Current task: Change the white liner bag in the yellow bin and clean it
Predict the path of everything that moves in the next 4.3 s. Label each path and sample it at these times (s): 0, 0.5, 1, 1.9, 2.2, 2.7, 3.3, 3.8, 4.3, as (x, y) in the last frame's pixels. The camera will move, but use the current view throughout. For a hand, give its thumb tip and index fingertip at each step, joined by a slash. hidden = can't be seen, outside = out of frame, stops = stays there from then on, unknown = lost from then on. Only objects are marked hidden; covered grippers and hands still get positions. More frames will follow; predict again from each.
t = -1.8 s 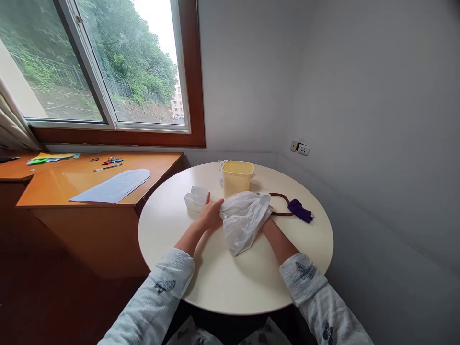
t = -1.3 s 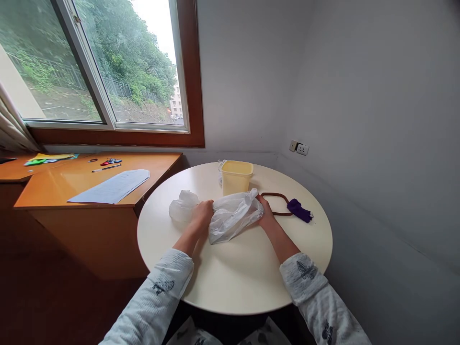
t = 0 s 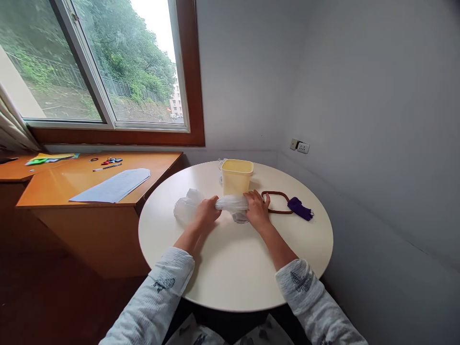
white plastic liner bag: (229, 203) (224, 203) (233, 202) (239, 203) (242, 201) (245, 200) (241, 194) (244, 174) (267, 127)
left hand: (218, 208)/(219, 207) (215, 206)/(213, 209) (220, 209)/(225, 208) (213, 209)/(218, 207) (208, 206)/(213, 204) (203, 205)/(210, 200) (194, 194)/(196, 196) (189, 188)/(187, 188) (191, 184)/(190, 188)
right hand: (250, 209)/(243, 195) (236, 208)/(230, 201) (223, 212)/(222, 209) (260, 189)/(262, 193) (266, 188)/(270, 196) (275, 188)/(279, 195) (266, 186)/(265, 191) (281, 169)/(280, 171) (313, 113)/(308, 113)

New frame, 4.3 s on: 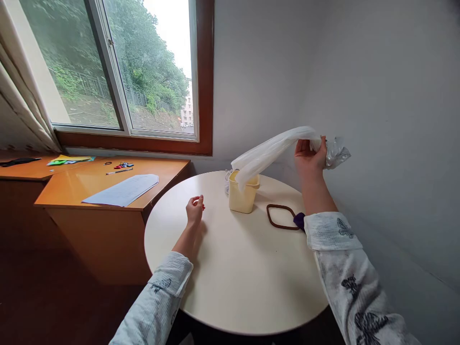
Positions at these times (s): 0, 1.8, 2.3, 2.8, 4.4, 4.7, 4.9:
white plastic liner bag: (279, 146) hidden hidden (252, 164) (244, 185) (251, 193) (239, 196)
small yellow bin: (243, 194) (245, 197) (247, 217) (245, 222) stops
left hand: (204, 195)/(202, 198) (237, 190)/(235, 190) (230, 200)/(229, 199) (247, 150)/(245, 153) (220, 168)/(233, 156) (213, 172)/(229, 160) (193, 183)/(208, 176)

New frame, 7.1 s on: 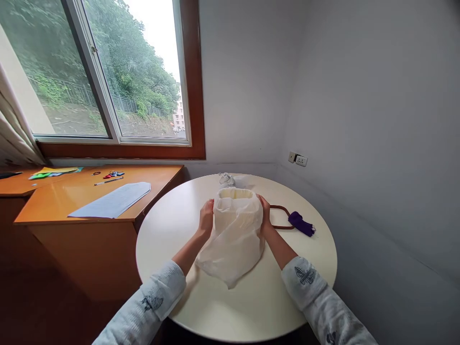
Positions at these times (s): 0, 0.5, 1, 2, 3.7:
small yellow bin: (236, 218) (237, 215) (237, 216) (233, 211) (246, 213)
left hand: (214, 199)/(220, 201) (236, 227)/(232, 200) (225, 226)/(217, 189) (228, 223)/(231, 229) (238, 230)/(238, 233)
right hand: (261, 193)/(252, 193) (243, 228)/(246, 201) (242, 232)/(252, 199) (244, 206)/(240, 211) (243, 230)/(234, 221)

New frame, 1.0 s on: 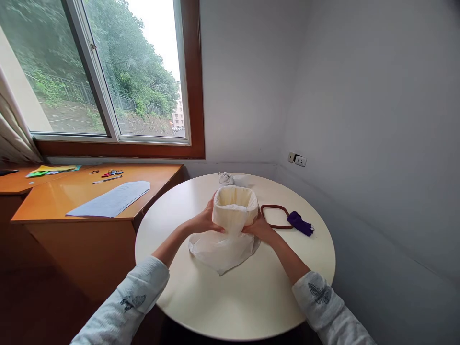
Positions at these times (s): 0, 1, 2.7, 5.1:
left hand: (223, 225)/(216, 189) (226, 223)/(229, 228) (236, 230)/(236, 232) (238, 229)/(235, 231)
right hand: (240, 231)/(250, 198) (242, 206)/(238, 211) (241, 230)/(232, 221) (237, 229)/(238, 225)

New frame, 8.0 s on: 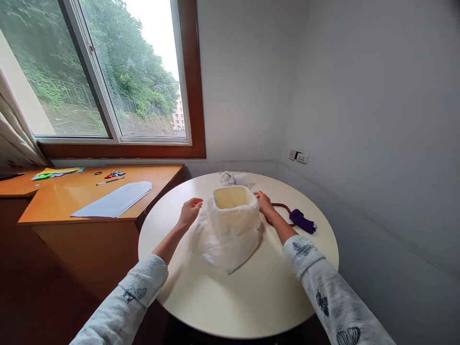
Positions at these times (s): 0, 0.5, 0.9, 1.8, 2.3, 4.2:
left hand: (204, 203)/(205, 202) (226, 220)/(226, 216) (221, 227)/(215, 194) (209, 218)/(210, 190) (223, 226)/(220, 221) (221, 230)/(223, 231)

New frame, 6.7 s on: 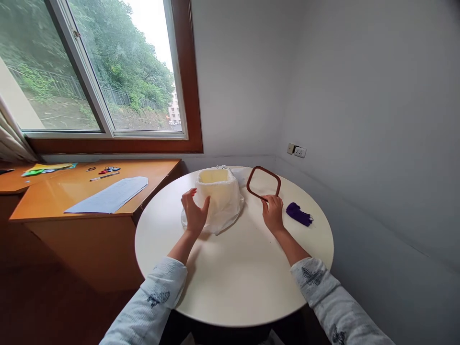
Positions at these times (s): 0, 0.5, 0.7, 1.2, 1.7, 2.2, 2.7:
brown bin rim ring: (264, 184) (239, 189) (237, 191) (232, 190) (239, 193) (235, 204) (235, 209)
left hand: (208, 198)/(198, 190) (226, 202)/(222, 199) (222, 199)/(218, 199) (220, 200)/(219, 203) (226, 205)/(224, 209) (222, 201)/(221, 209) (220, 200)/(219, 212)
right hand: (264, 201)/(261, 199) (245, 210)/(240, 208) (244, 211)/(239, 210) (252, 205)/(252, 196) (251, 204)/(247, 208) (249, 204)/(248, 215) (251, 204)/(252, 216)

